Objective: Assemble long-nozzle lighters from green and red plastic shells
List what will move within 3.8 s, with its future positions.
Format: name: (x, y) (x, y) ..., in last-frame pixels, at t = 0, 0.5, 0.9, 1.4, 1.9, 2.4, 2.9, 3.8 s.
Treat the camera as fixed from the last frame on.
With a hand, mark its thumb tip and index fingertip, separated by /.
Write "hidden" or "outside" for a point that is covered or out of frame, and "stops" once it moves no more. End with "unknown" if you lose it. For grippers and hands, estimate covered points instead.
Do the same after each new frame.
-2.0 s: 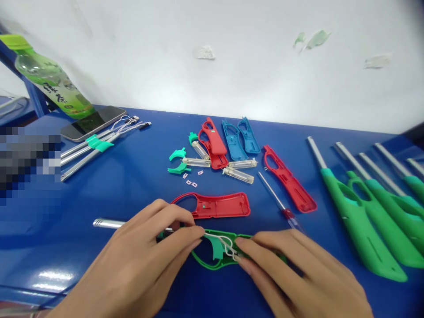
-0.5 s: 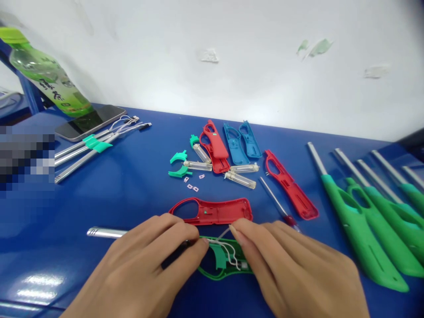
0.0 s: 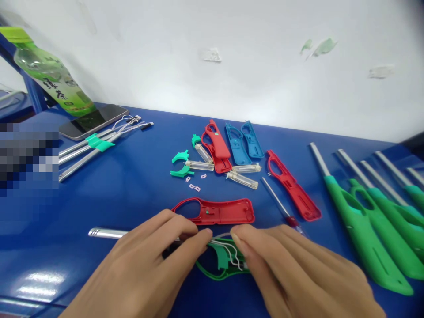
teal plastic trigger piece: (181, 172) (181, 172) (181, 172) (181, 172) (181, 172) (181, 172) (181, 172) (173, 177)
left hand: (185, 243)/(210, 239) (178, 240)/(210, 246) (180, 240)/(209, 243) (174, 246)/(205, 242) (174, 247)/(204, 241) (168, 241)/(203, 230) (172, 177)/(177, 169) (165, 181)/(170, 175)
right hand: (250, 237)/(234, 234) (259, 246)/(244, 246) (258, 252)/(232, 249) (256, 250)/(232, 248) (259, 251)/(233, 249) (258, 253)/(231, 248) (282, 254)/(241, 240) (284, 248)/(253, 238)

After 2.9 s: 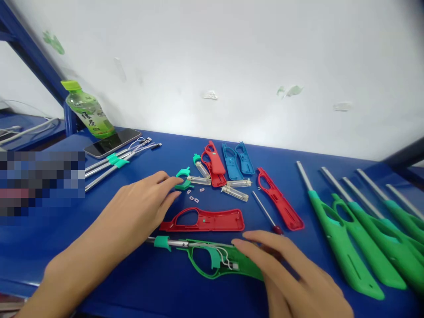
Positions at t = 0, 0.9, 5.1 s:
teal plastic trigger piece: (184, 185) (177, 190) (173, 189)
right hand: (266, 257)/(232, 245) (268, 251)/(242, 242) unknown

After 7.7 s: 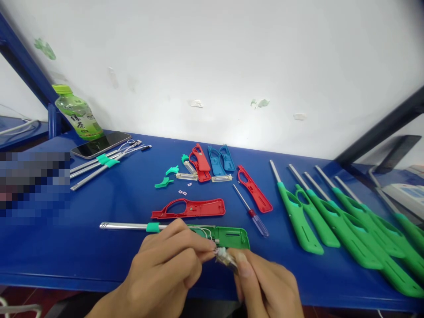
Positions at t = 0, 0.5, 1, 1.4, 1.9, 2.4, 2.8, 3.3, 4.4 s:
clear fuel tank: hidden (230, 260) (269, 248) (252, 216) (238, 226) (236, 228) (235, 228) stops
left hand: (196, 246)/(190, 285) (201, 245)/(193, 280) (204, 227)/(218, 226) (209, 218)/(215, 229) (208, 221)/(217, 229) (208, 220)/(218, 228) (209, 221)/(217, 230) stops

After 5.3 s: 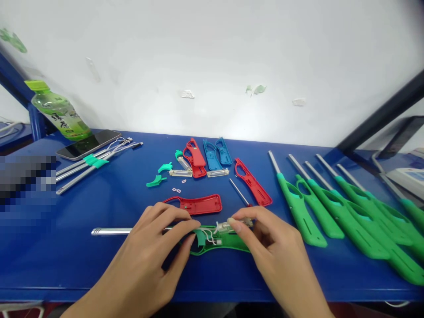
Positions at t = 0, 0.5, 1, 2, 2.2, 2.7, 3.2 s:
left hand: (188, 232)/(204, 226) (195, 235)/(204, 231) (198, 238)/(207, 229) (193, 239)/(215, 236) (190, 238)/(212, 234) (202, 243)/(203, 237) (200, 240)/(203, 235)
right hand: (232, 218)/(232, 225) (233, 219)/(231, 226) (233, 220)/(228, 229) (232, 223)/(228, 223) (239, 216)/(237, 225) (250, 213)/(245, 223) (275, 209)/(267, 213)

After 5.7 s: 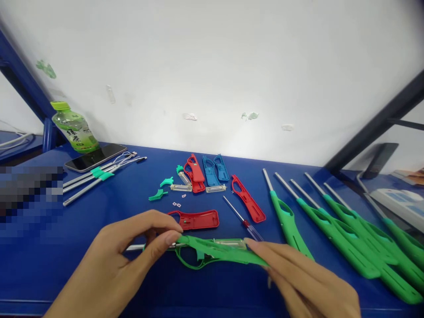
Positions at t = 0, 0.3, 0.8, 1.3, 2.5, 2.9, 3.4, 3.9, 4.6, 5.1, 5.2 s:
green lighter body with metal nozzle: (200, 253) (200, 253) (200, 253) (200, 253) (201, 266) stops
green shell cover half: (220, 251) (221, 252) (216, 263) (218, 251) (216, 264) stops
left hand: (177, 235)/(178, 236) (178, 237)/(181, 247) (179, 222)/(177, 232) (178, 217)/(179, 222) (182, 251)/(183, 258) (180, 250)/(181, 259) (181, 249)/(180, 258) (183, 251)/(180, 260) (183, 252)/(181, 258) stops

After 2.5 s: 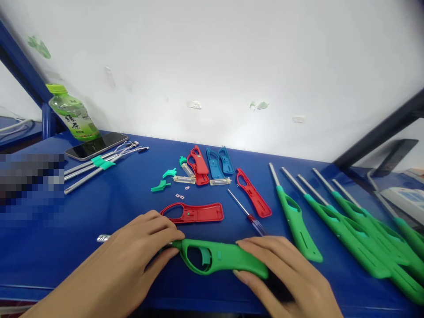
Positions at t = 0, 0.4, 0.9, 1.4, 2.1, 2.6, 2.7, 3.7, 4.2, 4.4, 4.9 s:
green lighter body with metal nozzle: (205, 259) (205, 258) (204, 258) (205, 259) (205, 259) (206, 258) (206, 258) (215, 255) (217, 255) stops
green shell cover half: (220, 257) (219, 255) (218, 255) (219, 256) (219, 258) (219, 257) (219, 257) (289, 213) (248, 229) (245, 228) (242, 240)
left hand: (186, 244)/(185, 249) (184, 242)/(184, 250) (184, 241)/(183, 250) (187, 244)/(183, 252) (186, 244)/(184, 249) (188, 243)/(185, 247) (189, 242)/(185, 247) (199, 257)/(216, 249) (209, 262)/(223, 258) (213, 262)/(225, 260) (217, 263)/(231, 261)
right hand: (241, 267)/(238, 247) (239, 263)/(235, 243) (237, 265)/(234, 245) (240, 266)/(235, 246) (239, 267)/(238, 250) (238, 266)/(238, 250) (238, 266)/(238, 251) (298, 242)/(271, 228) (268, 243)/(267, 273) (265, 244)/(253, 260) (267, 253)/(247, 261)

